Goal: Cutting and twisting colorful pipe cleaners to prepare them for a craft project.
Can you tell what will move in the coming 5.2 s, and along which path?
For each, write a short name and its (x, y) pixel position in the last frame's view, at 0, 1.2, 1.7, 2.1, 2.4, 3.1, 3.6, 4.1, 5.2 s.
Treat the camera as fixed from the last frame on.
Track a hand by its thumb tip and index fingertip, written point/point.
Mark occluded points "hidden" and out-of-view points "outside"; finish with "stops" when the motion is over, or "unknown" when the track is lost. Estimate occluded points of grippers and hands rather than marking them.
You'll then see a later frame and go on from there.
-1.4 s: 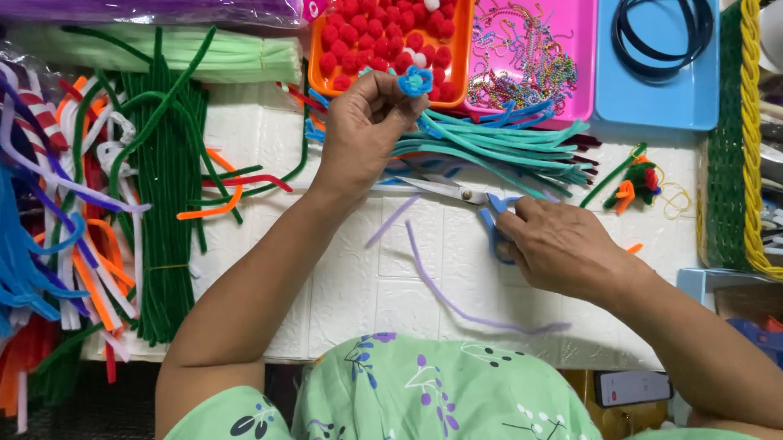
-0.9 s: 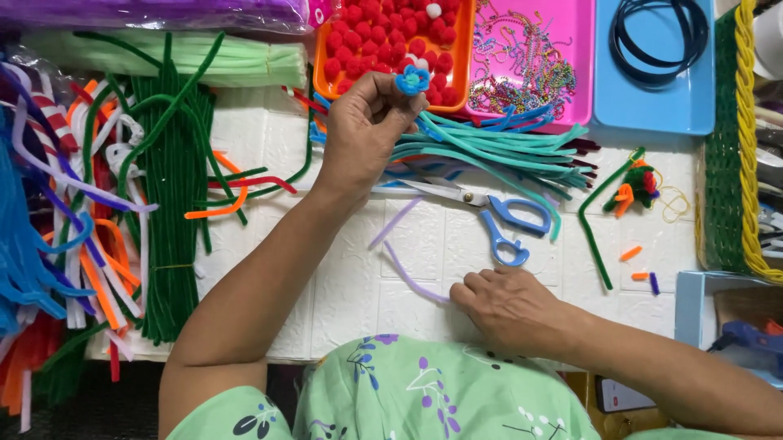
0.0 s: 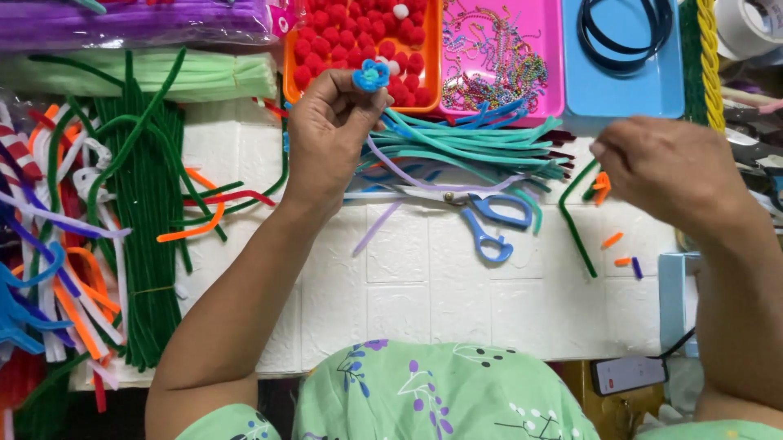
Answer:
blue pipe cleaner flower: (371, 76) (443, 172) (408, 135) (426, 141) (435, 146) (444, 155) (425, 132) (425, 140) (437, 192)
long lavender pipe cleaner: (438, 188) (438, 188) (438, 188) (419, 250) (412, 261) stops
bent dark green pipe cleaner: (562, 204) (609, 124) (454, 257) (415, 319) stops
left hand: (385, 94)/(377, 89) (439, 182)/(434, 182) (407, 144)/(412, 145) (418, 148)/(428, 135) (418, 152)/(437, 133) (438, 163)/(453, 160) (427, 139)/(432, 125) (436, 159)/(434, 156) (438, 207)/(441, 177)
right hand: (593, 141)/(607, 148) (618, 139)/(612, 152) (464, 260)/(474, 264) (444, 297)/(436, 285) (445, 150)/(453, 143) (458, 144)/(456, 146) (467, 116)/(454, 114) (431, 160)/(423, 165) (459, 126)/(456, 121)

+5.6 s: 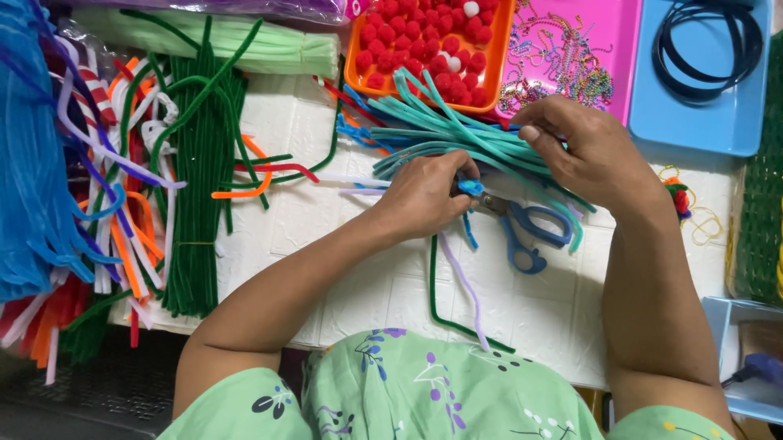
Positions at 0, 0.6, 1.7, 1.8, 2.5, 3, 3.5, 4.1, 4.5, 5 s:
blue pipe cleaner flower: (471, 188) (471, 186) (460, 208) stops
large bundle of pale green pipe cleaners: (220, 44) (220, 44) (220, 44) (220, 44) (180, 39) (187, 36) (198, 34) stops
left hand: (477, 200)/(474, 179) (477, 198)/(475, 178) (473, 229)/(467, 199) (465, 224)/(462, 201) (291, 52)/(292, 38) (304, 47)/(290, 47) (297, 49)/(301, 47) (305, 47)/(308, 62) (309, 44)/(303, 65) (309, 61)/(306, 39)
right hand: (525, 131)/(517, 128) (526, 132)/(517, 127) (549, 130)/(540, 120) (548, 131)/(538, 120) (369, 56)/(362, 69) (334, 61)/(327, 58) (348, 79)/(330, 79) (341, 72)/(323, 65) (344, 48)/(311, 40) (340, 64)/(342, 62)

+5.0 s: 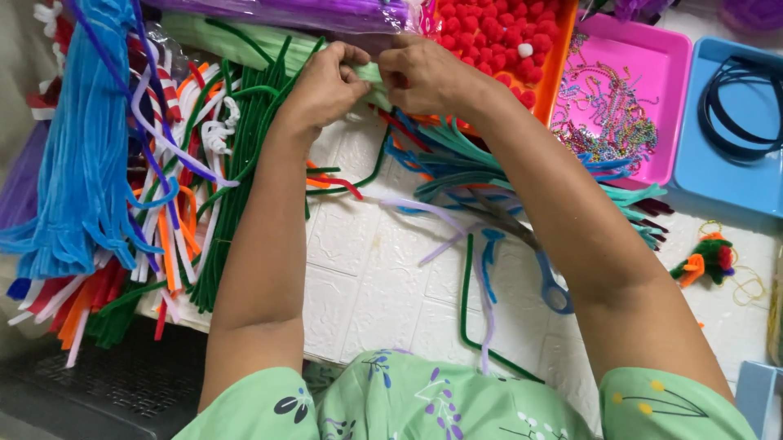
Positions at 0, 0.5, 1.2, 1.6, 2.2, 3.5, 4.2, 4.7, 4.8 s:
small bunch of pale green pipe cleaners: hidden hidden hidden hidden hidden hidden (275, 53) (337, 61) (349, 63)
left hand: (367, 84)/(367, 64) (356, 98)/(358, 55) (356, 79)/(347, 48) (346, 82)/(348, 48) (359, 81)/(351, 58) (366, 78)/(365, 48) (345, 65)/(367, 55) (328, 76)/(356, 52) (316, 72)/(357, 46)
right hand: (396, 90)/(398, 88) (400, 94)/(397, 95) (418, 84)/(417, 90) (483, 87)/(488, 94) (767, 271)/outside (383, 79)/(382, 69) (363, 67)/(381, 40) (372, 68)/(373, 68) (377, 71)/(360, 46)

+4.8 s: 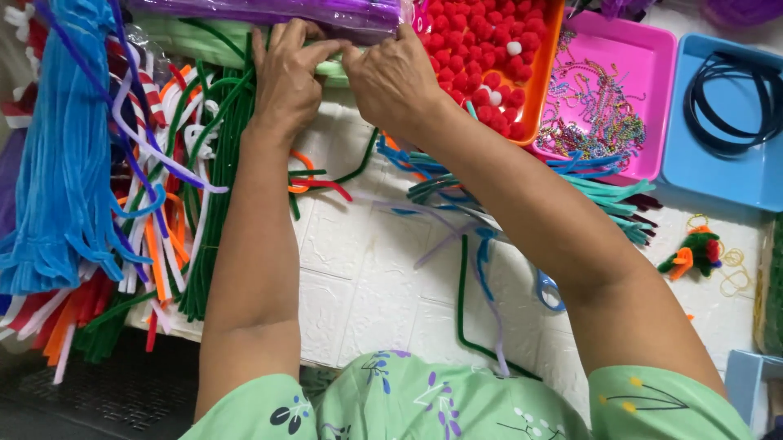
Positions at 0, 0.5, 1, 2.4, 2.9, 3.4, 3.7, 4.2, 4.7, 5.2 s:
large bundle of pale green pipe cleaners: (248, 48) (248, 47) (253, 50) (276, 55) stops
small bunch of pale green pipe cleaners: (336, 61) (396, 68) (525, 159) (507, 168) (509, 159) (508, 164) (513, 163) (522, 168) (526, 177) (510, 176)
left hand: (303, 71)/(345, 44) (294, 69)/(342, 40) (338, 61)/(350, 34) (450, 159)/(444, 146) (468, 163)/(448, 149) (453, 164)/(447, 146) (485, 220)/(484, 200) (500, 216)/(498, 213) (516, 216)/(506, 187) (452, 163)/(450, 151)
right hand: (366, 69)/(347, 44) (488, 79)/(493, 91) (630, 197)/(636, 201) (509, 171)/(521, 146) (532, 159)/(528, 165) (510, 189)/(514, 161) (533, 167)/(537, 137) (574, 147)/(568, 137) (528, 167)/(512, 158) (510, 154)/(498, 151)

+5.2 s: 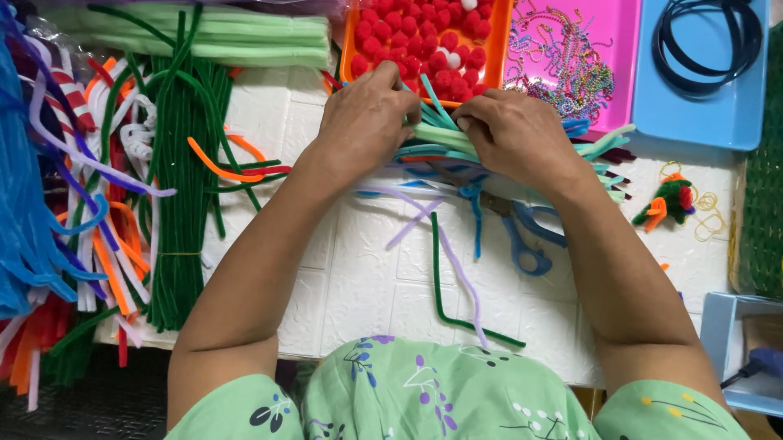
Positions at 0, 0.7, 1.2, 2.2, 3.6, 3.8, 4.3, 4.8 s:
blue pipe cleaner flower: (472, 193) (472, 193) (472, 193) (472, 193) (472, 193) (472, 193) (490, 183) (477, 179)
blue-handled scissors: (504, 207) (504, 207) (504, 207) (504, 207) (558, 226) (559, 226) (575, 235) (575, 235)
short lavender pipe cleaner: (412, 224) (412, 224) (412, 224) (412, 224) (471, 179) (457, 174) (421, 161) (421, 161)
teal pipe cleaner: hidden (463, 124) (460, 115) (723, 147) (604, 236) (606, 236) (549, 222) (473, 141)
translucent white glue stick: (391, 191) (391, 191) (391, 191) (342, 181) (460, 208) (455, 167) (446, 164) hidden
left hand: (414, 135)/(409, 123) (417, 124)/(415, 129) (441, 127)/(442, 87) (420, 178)/(412, 189) (435, 202)/(434, 210) (405, 171)/(417, 177) (421, 155)/(423, 169) (441, 135)/(466, 115)
right hand: (471, 120)/(459, 117) (468, 132)/(470, 129) (476, 123)/(468, 123) (635, 82)/(635, 31) (552, 234)/(577, 230) (552, 232)/(579, 226) (499, 222)/(496, 207) (473, 155)/(468, 120)

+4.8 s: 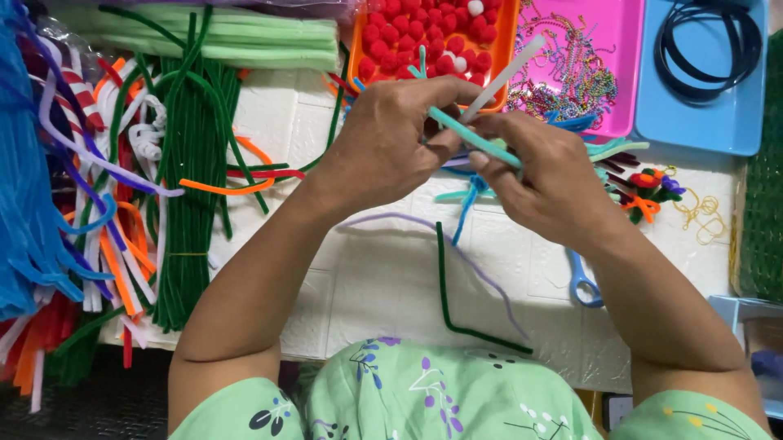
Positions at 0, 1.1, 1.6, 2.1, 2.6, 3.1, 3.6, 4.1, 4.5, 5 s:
teal pipe cleaner: (480, 142) (523, 114) (532, 110) (537, 108) (674, 56) (757, 49) (764, 95) (772, 141) (757, 139) (748, 137)
translucent white glue stick: (497, 83) (489, 85) (496, 90) (501, 87) (606, 75) (674, 60) (725, 119) (720, 98) (704, 101) (696, 99)
long curved dark green pipe cleaner: (332, 132) (332, 132) (332, 132) (332, 132) (340, 84) (331, 90) (480, 140) (520, 163) stops
right hand: (480, 156)/(474, 121) (483, 139)/(466, 137) (492, 137)/(474, 132) (495, 134)/(476, 128) (585, 88)/(563, 79) (657, 67)/(633, 56) (737, 98)/(699, 83) (687, 125)/(663, 93) (683, 116)/(656, 90) (675, 120)/(650, 93)

